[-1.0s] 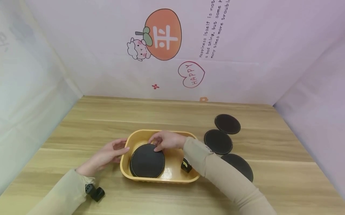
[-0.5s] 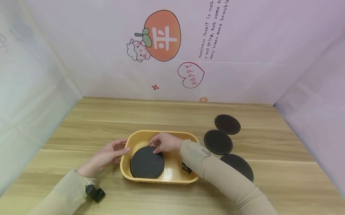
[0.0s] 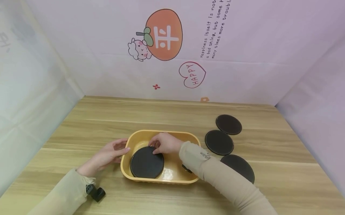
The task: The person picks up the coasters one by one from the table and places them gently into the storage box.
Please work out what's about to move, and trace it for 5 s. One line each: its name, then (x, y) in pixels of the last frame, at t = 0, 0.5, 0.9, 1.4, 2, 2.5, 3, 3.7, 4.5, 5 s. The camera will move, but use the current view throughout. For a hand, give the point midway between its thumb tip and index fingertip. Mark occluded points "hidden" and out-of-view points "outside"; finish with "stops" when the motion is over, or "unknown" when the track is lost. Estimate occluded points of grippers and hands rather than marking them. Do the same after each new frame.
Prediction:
right hand: (154, 151) (155, 150) (152, 144) (159, 135) (188, 130) (222, 132) (240, 146) (241, 158) (239, 166) (238, 168)

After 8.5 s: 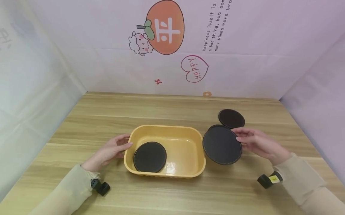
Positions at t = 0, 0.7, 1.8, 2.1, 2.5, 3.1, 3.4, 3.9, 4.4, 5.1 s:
round black coaster: (217, 144) (186, 129) (150, 153) (150, 155) stops

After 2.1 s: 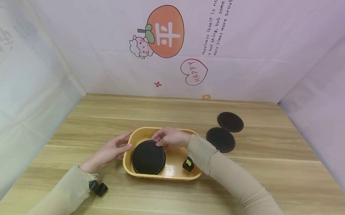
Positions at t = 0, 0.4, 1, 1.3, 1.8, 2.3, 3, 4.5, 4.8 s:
right hand: (157, 144) (157, 145) (159, 147) (159, 146) (157, 138) (160, 130) (190, 129) (229, 134) (228, 136)

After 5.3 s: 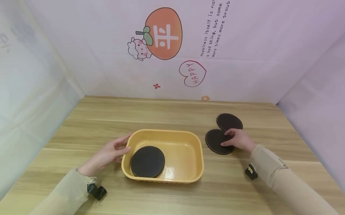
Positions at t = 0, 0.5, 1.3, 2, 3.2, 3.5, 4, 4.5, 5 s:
round black coaster: (220, 142) (219, 143) (219, 145) (220, 146) (220, 136) (215, 131) (198, 128) (169, 128) (153, 141)
right hand: (226, 141) (224, 142) (227, 140) (232, 141) (235, 132) (231, 127) (213, 121) (183, 119) (165, 130)

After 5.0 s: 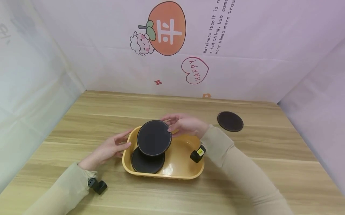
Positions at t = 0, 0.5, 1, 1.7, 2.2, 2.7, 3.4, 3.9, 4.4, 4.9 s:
round black coaster: (154, 138) (149, 151) (147, 155) (147, 156) stops
right hand: (166, 126) (159, 138) (155, 143) (156, 145) (156, 144) (156, 141) (163, 130) (182, 123) (205, 125) (225, 126)

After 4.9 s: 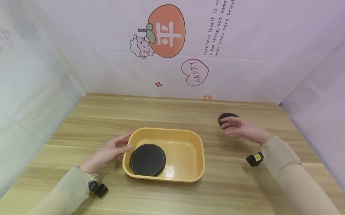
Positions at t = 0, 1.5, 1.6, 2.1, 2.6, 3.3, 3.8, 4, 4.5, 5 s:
round dark brown coaster: (229, 120) (233, 123) (233, 123) (233, 122) (233, 126) (233, 131) (233, 135) (232, 137) (229, 140) (225, 137)
right hand: (226, 128) (236, 120) (235, 121) (234, 123) (234, 126) (237, 128) (242, 130) (243, 131) (242, 133) (239, 132)

